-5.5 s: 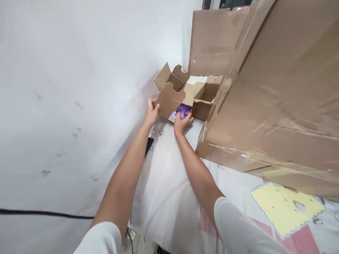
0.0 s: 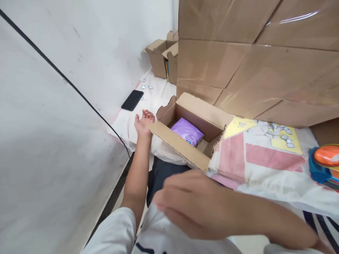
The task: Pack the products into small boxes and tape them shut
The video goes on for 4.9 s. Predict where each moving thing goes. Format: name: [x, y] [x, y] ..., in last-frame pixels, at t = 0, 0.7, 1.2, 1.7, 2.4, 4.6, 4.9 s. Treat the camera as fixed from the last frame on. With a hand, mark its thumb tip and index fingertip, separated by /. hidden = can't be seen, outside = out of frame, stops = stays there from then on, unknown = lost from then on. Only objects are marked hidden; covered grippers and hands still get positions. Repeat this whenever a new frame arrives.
small cardboard box: [190, 131] [190, 131] [190, 131] [190, 131] [191, 137] [201, 145] [202, 145]
orange and blue tape dispenser with yellow roll: [325, 164] [325, 164] [325, 164] [325, 164] [325, 164] [329, 163] [311, 160]
left hand: [134, 114]/[141, 111] [113, 127]/[125, 127] [152, 146]/[152, 142] [148, 92]/[150, 94] [163, 133]/[166, 118] [212, 161]/[213, 141] [210, 160]/[213, 142]
right hand: [163, 194]/[153, 198] [141, 141]/[141, 145] [152, 135]/[140, 137] [156, 142]/[147, 140] [197, 190]/[189, 194] [331, 166]/outside [308, 163]/[329, 163]

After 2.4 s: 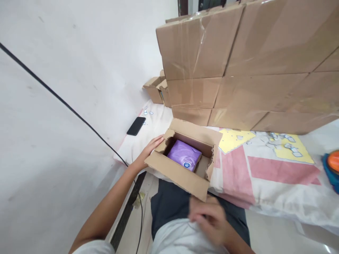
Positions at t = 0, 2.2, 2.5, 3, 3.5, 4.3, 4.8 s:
small cardboard box: [186, 157] [197, 163] [198, 163] [196, 163] [198, 165] [191, 164] [191, 164]
orange and blue tape dispenser with yellow roll: [333, 168] outside [322, 170] [274, 173] [274, 178] [261, 205] [270, 216]
left hand: [161, 155]/[163, 140] [210, 180]/[208, 158] [209, 179]/[208, 159] [208, 178]/[205, 159] [212, 180]/[211, 161] [251, 219]/[247, 209] [263, 240]/[251, 239]
right hand: [195, 214]/[188, 219] outside [317, 174]/outside [273, 179]/[287, 174] [275, 185]/[274, 177] [263, 213]/[260, 197] [279, 236]/[250, 208]

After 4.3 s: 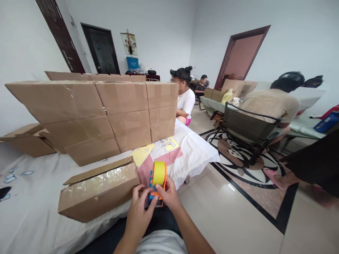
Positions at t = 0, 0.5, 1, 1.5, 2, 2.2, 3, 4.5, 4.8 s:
orange and blue tape dispenser with yellow roll: [158, 182] [161, 183] [160, 182] [164, 165] [162, 174] [160, 176] [163, 176] [154, 185] [154, 185]
left hand: [154, 195]/[154, 192] [156, 200]/[157, 210] [158, 199]/[159, 210] [157, 200]/[158, 212] [152, 198]/[151, 207] [151, 198]/[150, 207] [151, 199]/[149, 211] [149, 207]/[144, 196] [148, 207]/[143, 196]
right hand: [156, 185]/[154, 177] [163, 190]/[154, 190] [161, 175]/[160, 173] [170, 154]/[168, 154] [167, 162]/[162, 163] [164, 164]/[160, 163] [168, 160]/[165, 162] [157, 164]/[156, 167] [157, 164]/[155, 166]

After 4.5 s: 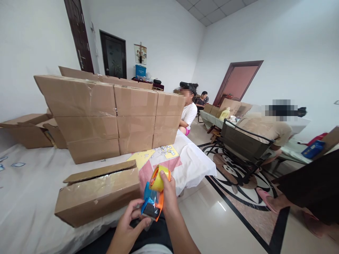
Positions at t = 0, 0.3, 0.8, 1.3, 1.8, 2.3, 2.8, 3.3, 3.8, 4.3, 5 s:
orange and blue tape dispenser with yellow roll: [156, 192] [155, 192] [154, 195] [153, 198] [153, 199] [153, 200] [153, 201] [154, 199] [155, 191] [155, 194] [152, 200]
left hand: [150, 214]/[143, 203] [149, 214]/[142, 203] [149, 220]/[143, 209] [148, 223]/[142, 211] [148, 226]/[144, 213] [144, 227]/[145, 215] [144, 229]/[145, 215] [142, 229]/[143, 214] [149, 225]/[139, 201] [150, 246]/[141, 205] [148, 248]/[138, 231]
right hand: [161, 170]/[159, 173] [161, 169]/[158, 172] [161, 171]/[159, 175] [161, 173]/[158, 178] [162, 175]/[159, 178] [163, 175]/[159, 176] [164, 176]/[160, 177] [165, 174]/[159, 176] [168, 168]/[161, 168] [170, 172]/[162, 174] [166, 173]/[157, 177]

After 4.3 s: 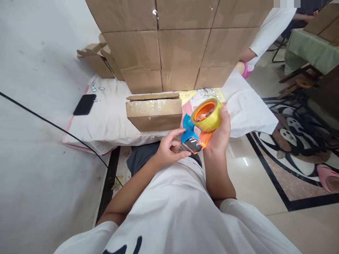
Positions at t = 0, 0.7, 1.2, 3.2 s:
orange and blue tape dispenser with yellow roll: [200, 125] [196, 129] [201, 148] [202, 107]
left hand: [191, 157]/[184, 131] [189, 157]/[182, 145] [198, 169]/[191, 157] [198, 116]/[197, 124]
right hand: [225, 106]/[213, 108] [216, 109]/[203, 112] [218, 130]/[210, 135] unknown

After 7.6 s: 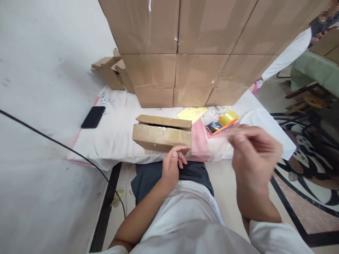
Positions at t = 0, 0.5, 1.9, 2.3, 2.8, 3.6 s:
orange and blue tape dispenser with yellow roll: [222, 123] [222, 123] [222, 123] [222, 123] [228, 122] [260, 116]
strip of clear tape: [217, 135] [183, 126] [185, 128] [185, 125] stops
left hand: [175, 152]/[185, 149] [188, 149]/[174, 122] [186, 145]/[178, 128] [187, 145]/[183, 134] [186, 145]/[191, 134] [186, 141]/[194, 133]
right hand: [226, 137]/[225, 140] [187, 123]/[188, 124] [185, 123]/[187, 126] [191, 119]/[196, 117] [235, 125]/[229, 117] [261, 111]/[265, 113]

